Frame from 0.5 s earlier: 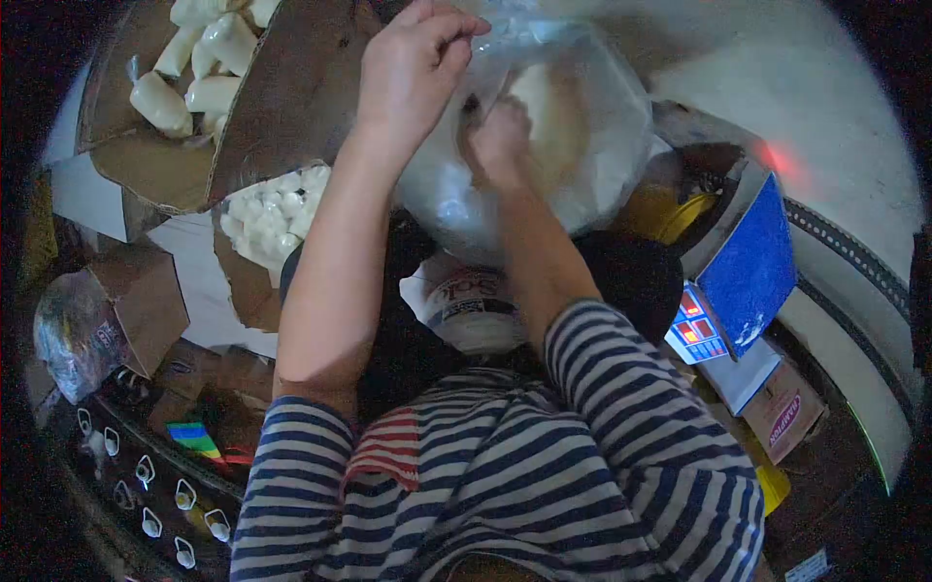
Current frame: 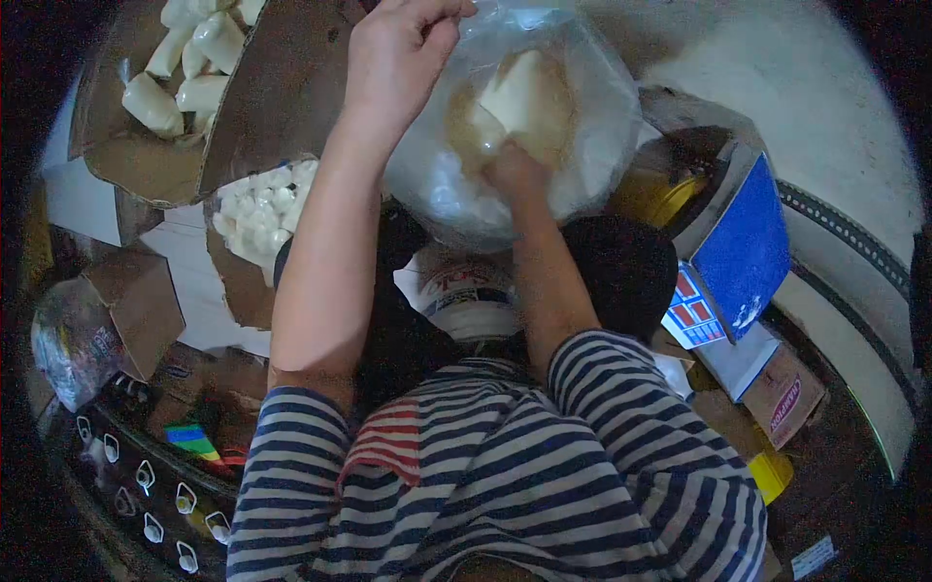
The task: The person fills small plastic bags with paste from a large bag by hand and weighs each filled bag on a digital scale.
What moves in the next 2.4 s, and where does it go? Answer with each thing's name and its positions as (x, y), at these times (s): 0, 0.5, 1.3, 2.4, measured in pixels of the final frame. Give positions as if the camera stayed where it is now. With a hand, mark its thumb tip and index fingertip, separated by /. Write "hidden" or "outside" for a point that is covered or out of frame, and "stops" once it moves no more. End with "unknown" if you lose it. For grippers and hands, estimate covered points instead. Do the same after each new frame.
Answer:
large clear plastic bag of paste: (513, 128) (513, 106) (511, 131) (496, 164)
small plastic bag of paste: (486, 131) (498, 77) (524, 81) (569, 125)
left hand: (451, 15)/(462, 5) (436, 22)/(452, 8) (463, 73)/(472, 60) (508, 104)/(539, 79)
right hand: (496, 165)/(507, 156) (476, 86)/(500, 93) (514, 102)/(536, 102) (590, 167)/(609, 121)

